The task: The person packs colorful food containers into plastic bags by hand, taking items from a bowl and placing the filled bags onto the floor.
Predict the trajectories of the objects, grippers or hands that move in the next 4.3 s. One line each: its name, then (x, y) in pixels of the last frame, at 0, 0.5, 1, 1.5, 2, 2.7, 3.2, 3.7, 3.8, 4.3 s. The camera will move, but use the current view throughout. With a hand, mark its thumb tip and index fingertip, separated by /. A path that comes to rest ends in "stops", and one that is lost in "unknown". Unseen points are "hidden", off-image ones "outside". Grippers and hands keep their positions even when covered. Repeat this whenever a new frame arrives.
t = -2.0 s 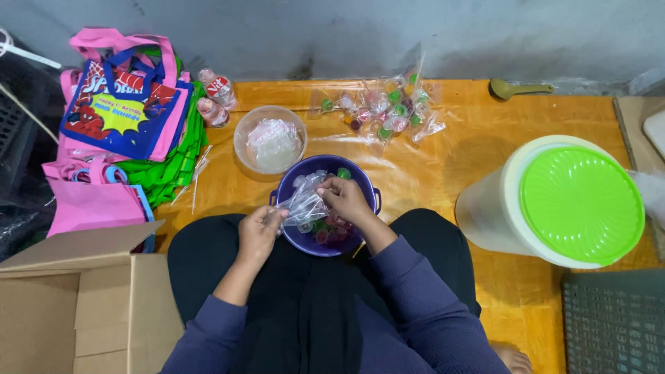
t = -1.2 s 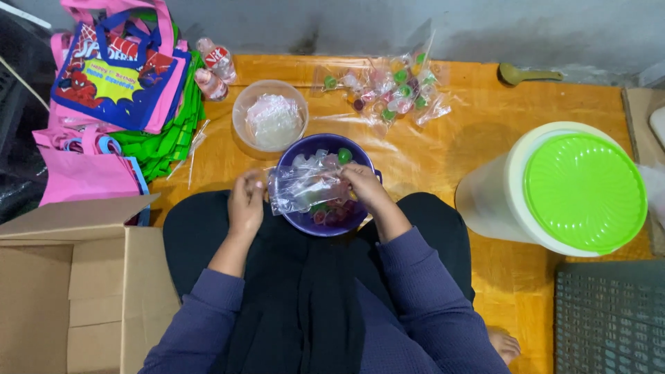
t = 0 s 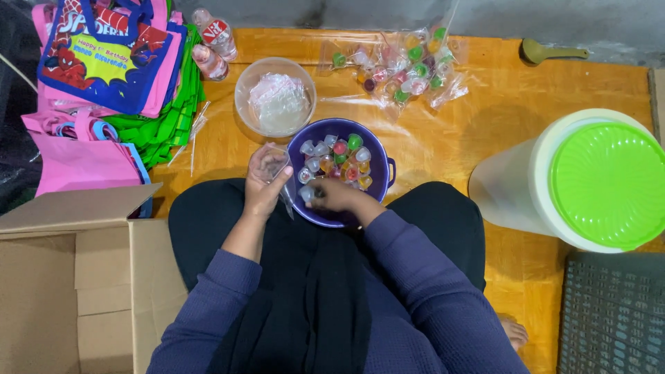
clear plastic zip bag: (279, 179) (299, 183) (293, 180) (303, 179) (309, 198) (314, 186) stops
purple jelly cup: hidden hidden hidden (343, 151) (310, 206) (317, 192) (312, 187) (315, 189) stops
left hand: (294, 169)/(269, 142) (320, 192)/(305, 158) (311, 179)/(296, 156) (324, 190)/(308, 159) (318, 197)/(311, 171) (310, 184)/(316, 185) (301, 175)/(307, 168) (306, 177)/(307, 172) stops
right hand: (311, 206)/(307, 192) (312, 176)/(308, 152) (315, 205)/(320, 204) (330, 161)/(331, 141) (326, 193)/(311, 178) (333, 182)/(333, 172) (336, 180)/(336, 174) (326, 185)/(326, 172) (322, 183)/(321, 173) (322, 180)/(322, 175)

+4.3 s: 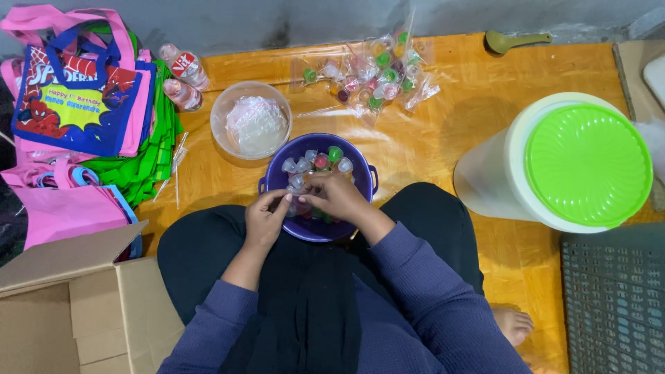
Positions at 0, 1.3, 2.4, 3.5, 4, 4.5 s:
clear plastic zip bag: (299, 204) (304, 207) (296, 199) (304, 208) (304, 206) (304, 189)
purple jelly cup: (302, 209) hidden (300, 198) (304, 203) (306, 202) (318, 184)
left hand: (290, 198)/(289, 193) (297, 203)/(298, 199) (269, 189)/(271, 187) (293, 199)/(293, 195) (289, 196)/(292, 193) (276, 189)/(280, 181)
right hand: (304, 197)/(305, 192) (306, 205)/(308, 201) (320, 188)/(322, 189) (308, 193)/(309, 191) (311, 193)/(314, 189) (324, 169)/(322, 166)

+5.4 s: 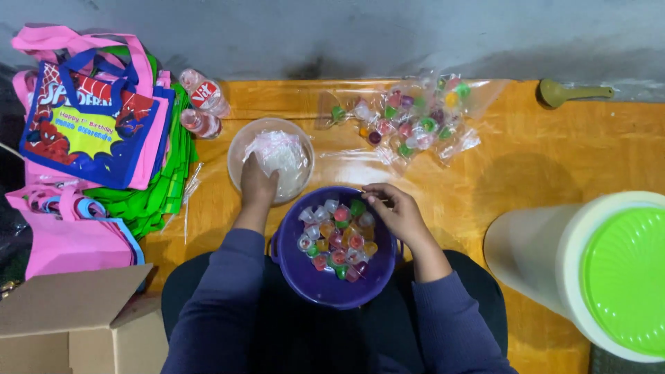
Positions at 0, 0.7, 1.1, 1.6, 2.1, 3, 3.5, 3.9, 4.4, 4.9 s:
clear plastic zip bag: hidden hidden (274, 161) (274, 177) (307, 273) (325, 277) (327, 274) (311, 308) (301, 274) (297, 264)
left hand: (276, 171)/(254, 154) (281, 176)/(268, 155) (278, 165)/(273, 171) (288, 176)/(283, 169) (332, 269)/(320, 245) (310, 282)/(309, 265) (261, 242)/(283, 247) (327, 307)/(331, 272) (303, 280)/(300, 233) (297, 268)/(285, 225)
right hand: (369, 200)/(364, 187) (368, 197)/(363, 188) (367, 199)/(362, 189) (361, 205)/(364, 183) (334, 286)/(332, 248) (350, 266)/(347, 268) (349, 281)/(348, 274) (327, 329)/(319, 323) (350, 263)/(347, 252) (345, 292)/(335, 279)

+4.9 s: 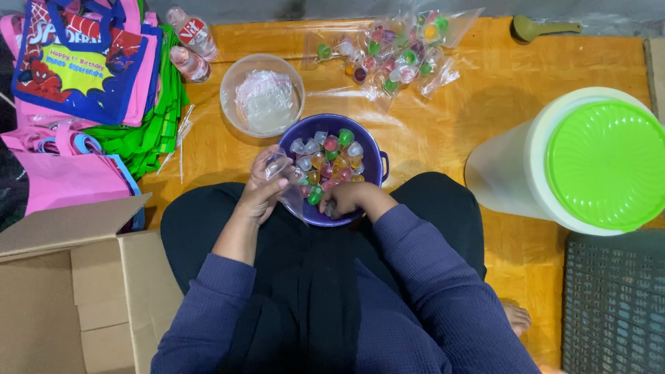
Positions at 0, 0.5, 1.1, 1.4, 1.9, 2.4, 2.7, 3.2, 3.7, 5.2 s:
clear plastic zip bag: (287, 181) (302, 179) (291, 176) (278, 174) (281, 175) (290, 178) (293, 181) (309, 182) (309, 179) (309, 186)
clear jelly cup: (331, 208) (301, 179) (287, 180) hidden hidden hidden hidden hidden hidden hidden
purple jelly cup: hidden (331, 172) (303, 183) (291, 187) (289, 186) (289, 188) (288, 188) (301, 183) (302, 184) (303, 188)
green jelly cup: hidden hidden hidden hidden hidden (309, 158) (311, 190) (317, 185) (317, 183) hidden
left hand: (287, 183)/(273, 147) (314, 198)/(296, 163) (303, 183)/(289, 160) (289, 173)/(265, 150) (282, 173)/(257, 148) (302, 193)/(290, 158) (305, 192)/(290, 163) (299, 181)/(297, 175) (287, 173)/(288, 167) (299, 178)/(302, 176)
right hand: (335, 218)/(325, 210) (349, 148)/(319, 143) (338, 155)/(327, 136) (322, 205)/(317, 197) (312, 211)/(310, 203) (306, 174)/(300, 148) (305, 176)/(294, 159) (323, 177)/(325, 172) (329, 171)/(328, 165) (310, 180)/(313, 179)

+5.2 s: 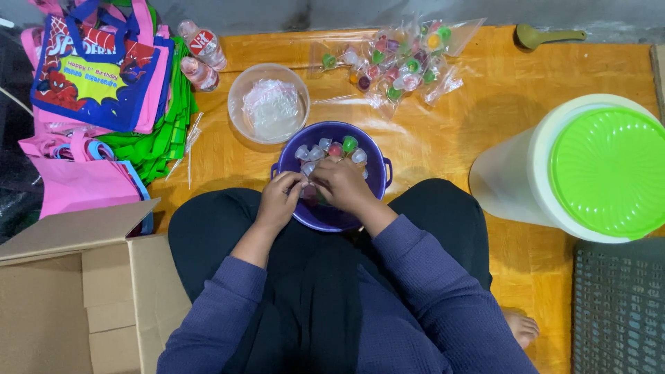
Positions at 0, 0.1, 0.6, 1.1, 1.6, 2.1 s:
clear plastic zip bag: (314, 190) (314, 189) (312, 182) (417, 39) stops
green jelly cup: hidden (323, 195) (322, 181) (419, 54) hidden hidden
left hand: (304, 182)/(307, 181) (305, 182)/(306, 182) (288, 174)/(289, 171) (285, 164)/(287, 157) (270, 111)/(255, 106) (275, 124)/(255, 116)
right hand: (315, 184)/(318, 184) (317, 182)/(319, 181) (336, 174)/(343, 171) (457, 67)/(473, 64) (431, 88)/(431, 80) (413, 93)/(410, 87)

